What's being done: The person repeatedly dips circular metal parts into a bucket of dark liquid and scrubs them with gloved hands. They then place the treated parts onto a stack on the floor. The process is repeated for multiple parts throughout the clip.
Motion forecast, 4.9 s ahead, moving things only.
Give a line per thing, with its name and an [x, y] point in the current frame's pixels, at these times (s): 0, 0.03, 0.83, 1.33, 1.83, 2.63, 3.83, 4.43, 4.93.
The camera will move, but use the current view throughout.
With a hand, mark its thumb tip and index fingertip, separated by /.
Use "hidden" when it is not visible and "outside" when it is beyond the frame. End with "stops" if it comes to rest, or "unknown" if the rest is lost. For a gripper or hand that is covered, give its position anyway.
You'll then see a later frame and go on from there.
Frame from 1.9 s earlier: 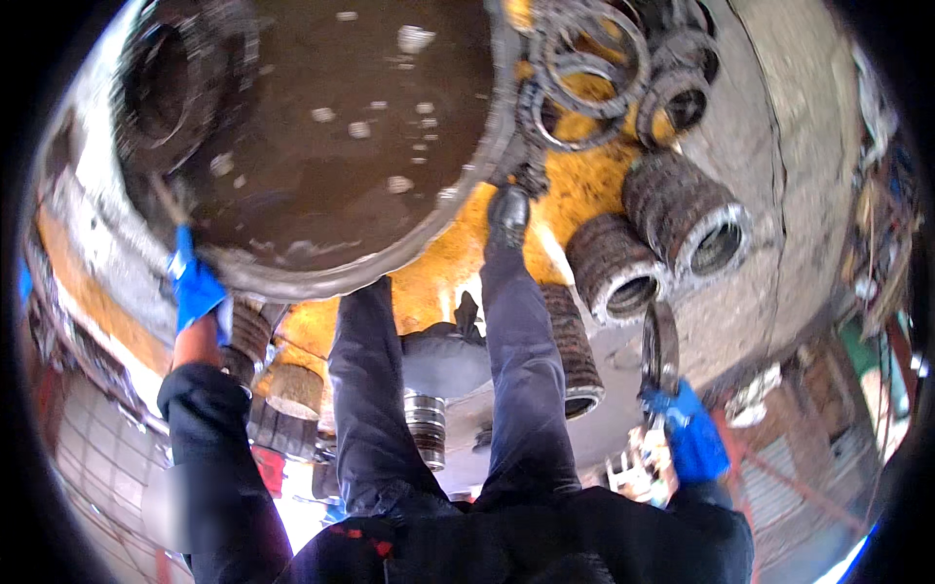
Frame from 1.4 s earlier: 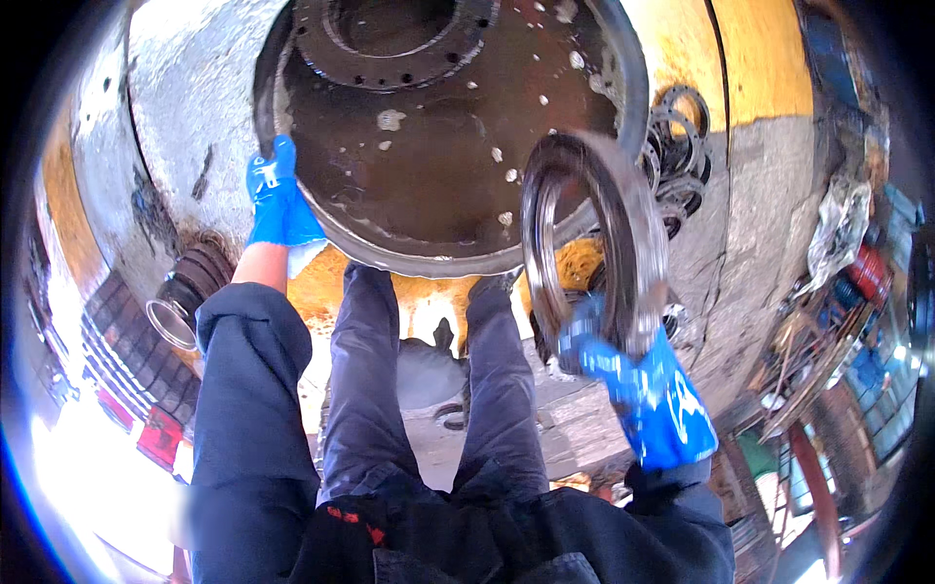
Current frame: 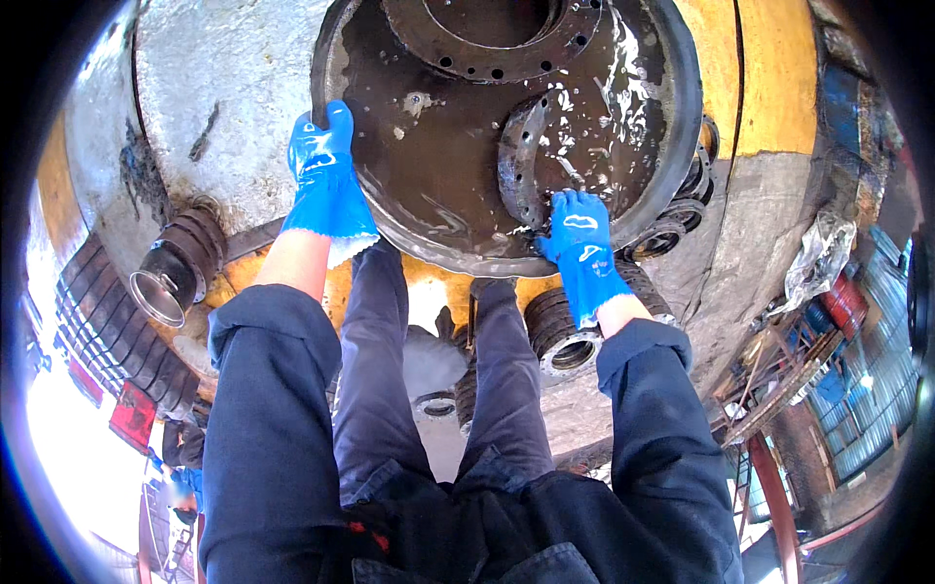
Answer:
metal flange ring with bolt holes: [555, 164] [548, 162] [578, 145] [578, 140] [566, 159] [557, 153] [527, 73] [517, 3] outside
right hand: [542, 234]/[557, 200] [544, 234]/[554, 205] [563, 152]/[580, 139] [580, 193]/[582, 192] [536, 154]/[558, 161] [544, 220]/[558, 199] [526, 144]/[512, 115] [523, 69]/[508, 47] [492, 77]/[510, 26]

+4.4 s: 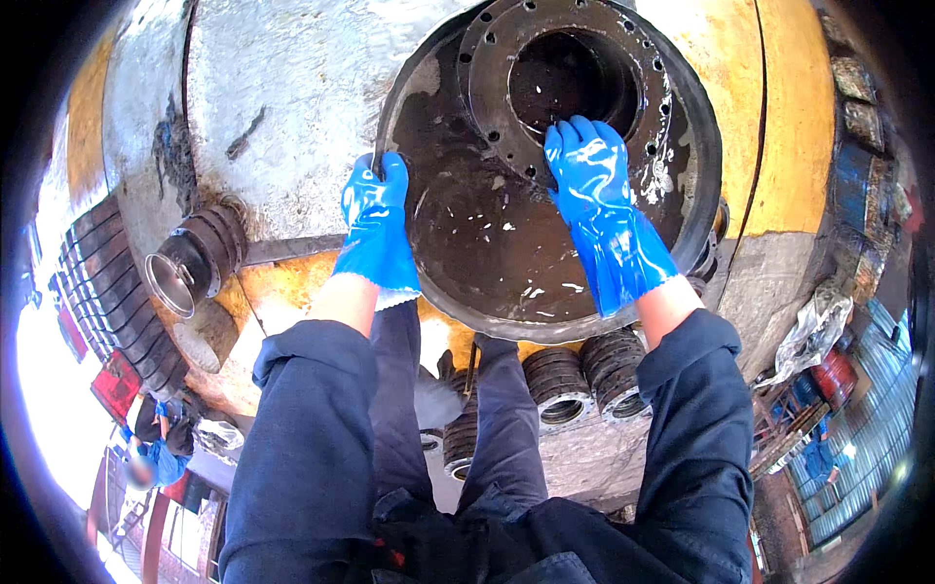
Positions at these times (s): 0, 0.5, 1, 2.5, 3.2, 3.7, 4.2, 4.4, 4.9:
metal flange ring with bolt holes: [564, 410] [564, 410] hidden [568, 415] [591, 446] [652, 295] [590, 237] [564, 231] [565, 235]
left hand: [391, 153]/[379, 159] [390, 153]/[376, 161] [358, 141]/[351, 149] [293, 92]/[292, 96] [364, 136]/[359, 146] [386, 144]/[370, 151] stops
right hand: [563, 152]/[554, 129] [536, 159]/[561, 113] [588, 240]/[594, 227] [556, 386]/[559, 384] [573, 488]/[570, 481] [642, 325]/[634, 317] [565, 242]/[568, 247] [534, 238]/[563, 246] [555, 286]/[581, 259]

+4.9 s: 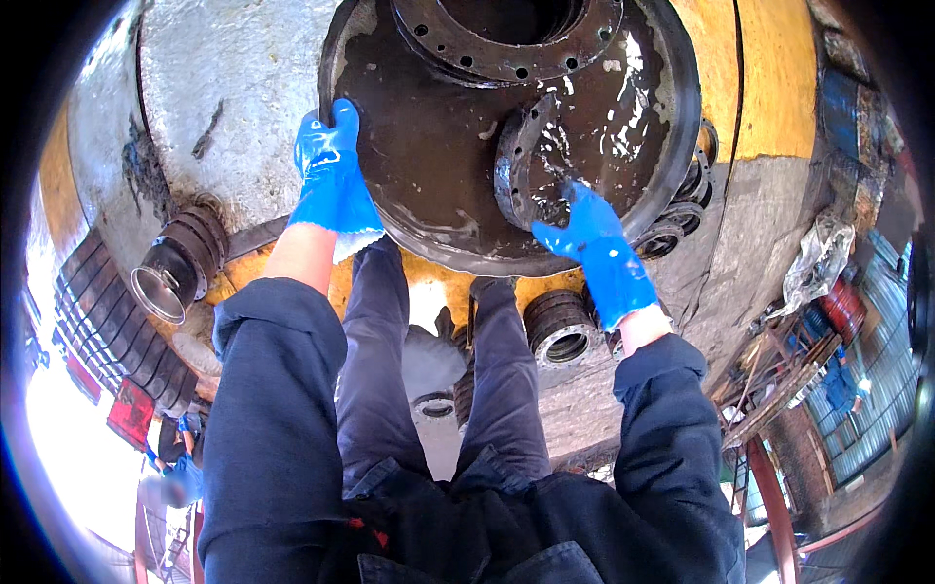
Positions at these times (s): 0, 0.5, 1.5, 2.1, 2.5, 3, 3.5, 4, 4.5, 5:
metal flange ring with bolt holes: [546, 164] [546, 162] [550, 159] [556, 160] [556, 164] [557, 162] [538, 162] [528, 149] [598, 189] [588, 192]
right hand: [543, 218]/[568, 187] [612, 155]/[600, 151] [597, 160]/[574, 158] [616, 149]/[608, 143] [592, 198]/[577, 193] [613, 152]/[603, 146] [556, 163]/[552, 157] [497, 178]/[522, 173] [620, 191]/[609, 186] [616, 190]/[597, 188]

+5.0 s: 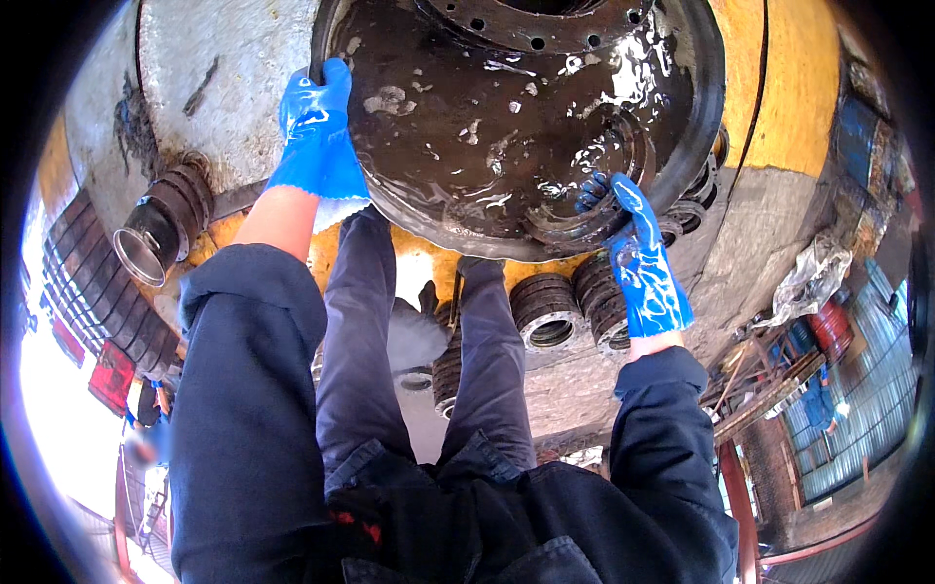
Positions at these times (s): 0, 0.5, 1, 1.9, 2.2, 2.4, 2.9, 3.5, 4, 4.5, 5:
metal flange ring with bolt holes: [590, 178] [640, 222] [553, 62] outside outside outside stops
metal flange ring with bolt holes: [549, 331] [549, 331] [549, 331] [549, 331] [549, 331] [549, 331] [549, 331] [549, 331] [549, 331] [559, 330] [552, 369]
left hand: [337, 61]/[324, 80] [344, 64]/[333, 80] [347, 63]/[332, 73] [350, 64]/[336, 79] [349, 63]/[337, 79] [346, 63]/[334, 78] [326, 62]/[314, 75] [309, 57]/[301, 68] [247, 59]/[241, 43] [210, 40]/[207, 35] [288, 73]/[288, 65]
right hand: [620, 180]/[600, 175] [661, 225]/[643, 220] [529, 182]/[555, 145] [581, 62]/outside [580, 46]/[558, 10] [573, 49]/[559, 18] [612, 120]/[606, 113] [565, 317]/[566, 317] [541, 304]/[536, 308] [556, 304]/[554, 299] [545, 376]/[540, 374]

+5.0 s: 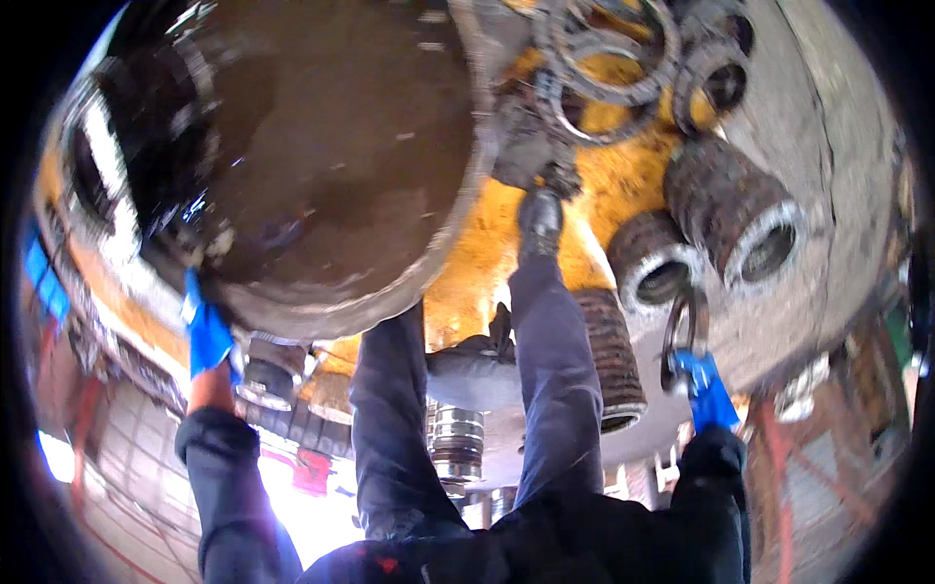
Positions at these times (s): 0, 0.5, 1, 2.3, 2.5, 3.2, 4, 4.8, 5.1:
metal flange ring with bolt holes: [685, 340] [601, 392] [308, 119] [387, 118] [285, 178] [396, 114] [284, 120] [391, 58] [311, 90]
left hand: [201, 273]/[208, 258] [203, 255]/[220, 255] [211, 245]/[227, 249] [216, 240]/[233, 243] [213, 243]/[229, 247] [202, 249]/[220, 248] [211, 247]/[227, 251] stops
right hand: [674, 357]/[670, 355] [570, 526]/[576, 494] [290, 166]/[319, 146] [415, 36]/[407, 48] [264, 166]/[297, 144] [464, 197]/[459, 158] [224, 141]/[273, 93] [449, 142]/[449, 97] [266, 119]/[311, 78]

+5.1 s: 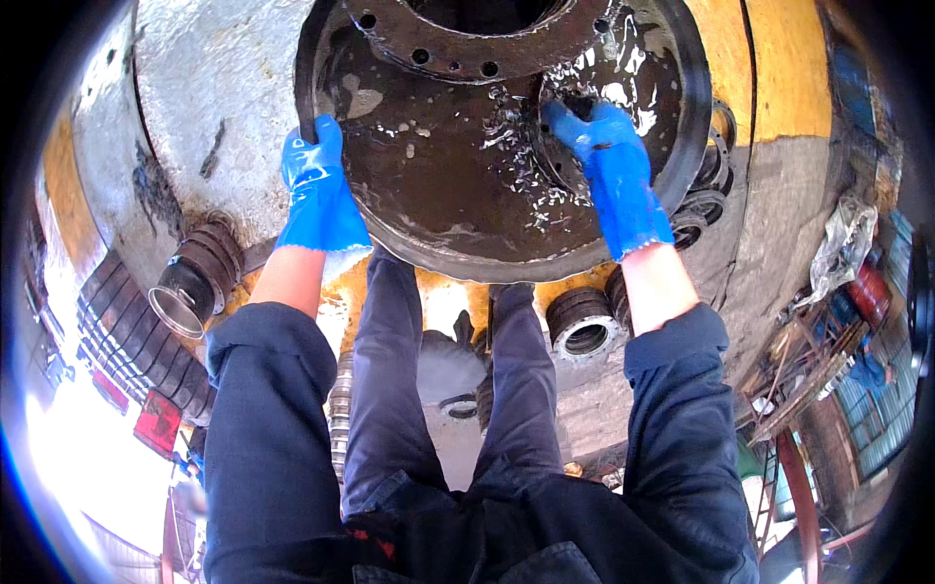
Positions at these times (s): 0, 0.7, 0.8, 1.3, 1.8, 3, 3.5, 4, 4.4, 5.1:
metal flange ring with bolt holes: [587, 131] [588, 125] [582, 126] [581, 139] [584, 131] [572, 141] [599, 181] [611, 124] [524, 24] outside
left hand: [324, 118]/[321, 134] [320, 116]/[315, 128] [313, 119]/[302, 135] [323, 118]/[318, 134] [322, 116]/[319, 125] [320, 116]/[315, 134] [325, 118]/[321, 132] stops
right hand: [551, 112]/[570, 113] [602, 187]/[605, 180] [597, 180]/[600, 170] [544, 160]/[568, 138] [580, 188]/[586, 175] [568, 199]/[578, 179] [597, 262]/[599, 250] [625, 271]/[647, 205] [542, 106]/[505, 62] [495, 82]/[486, 38]

